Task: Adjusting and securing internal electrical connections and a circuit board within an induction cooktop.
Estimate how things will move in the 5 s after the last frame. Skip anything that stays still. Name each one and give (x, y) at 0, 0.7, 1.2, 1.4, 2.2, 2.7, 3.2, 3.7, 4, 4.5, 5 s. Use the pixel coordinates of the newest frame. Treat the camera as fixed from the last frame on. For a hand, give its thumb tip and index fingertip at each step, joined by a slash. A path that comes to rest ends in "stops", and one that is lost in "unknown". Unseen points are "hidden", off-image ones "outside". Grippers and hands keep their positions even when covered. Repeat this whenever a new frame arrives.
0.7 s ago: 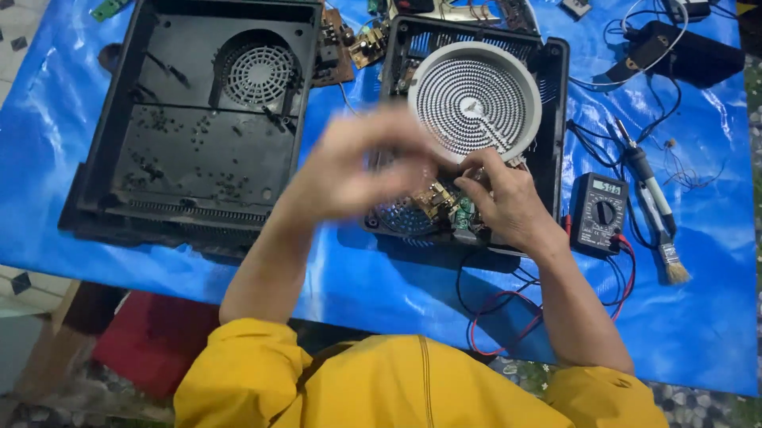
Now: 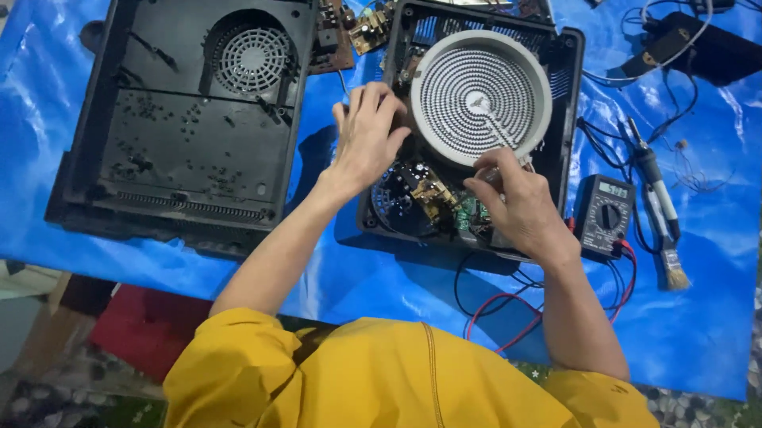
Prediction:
open black cooktop with round heating element: (472, 133) (477, 124) (491, 117) stops
left hand: (406, 133)/(400, 114) (412, 192)/(401, 170) (448, 171)/(447, 142) (445, 167)/(448, 143) stops
right hand: (470, 182)/(476, 164) (493, 175)/(504, 157) (537, 144)/(546, 130) (536, 141)/(543, 128) (538, 134)/(537, 143) (558, 128)/(543, 176) (539, 127)/(546, 114) (543, 135)/(535, 117) (535, 139)/(534, 121) (528, 135)/(533, 110) (534, 150)/(527, 124)

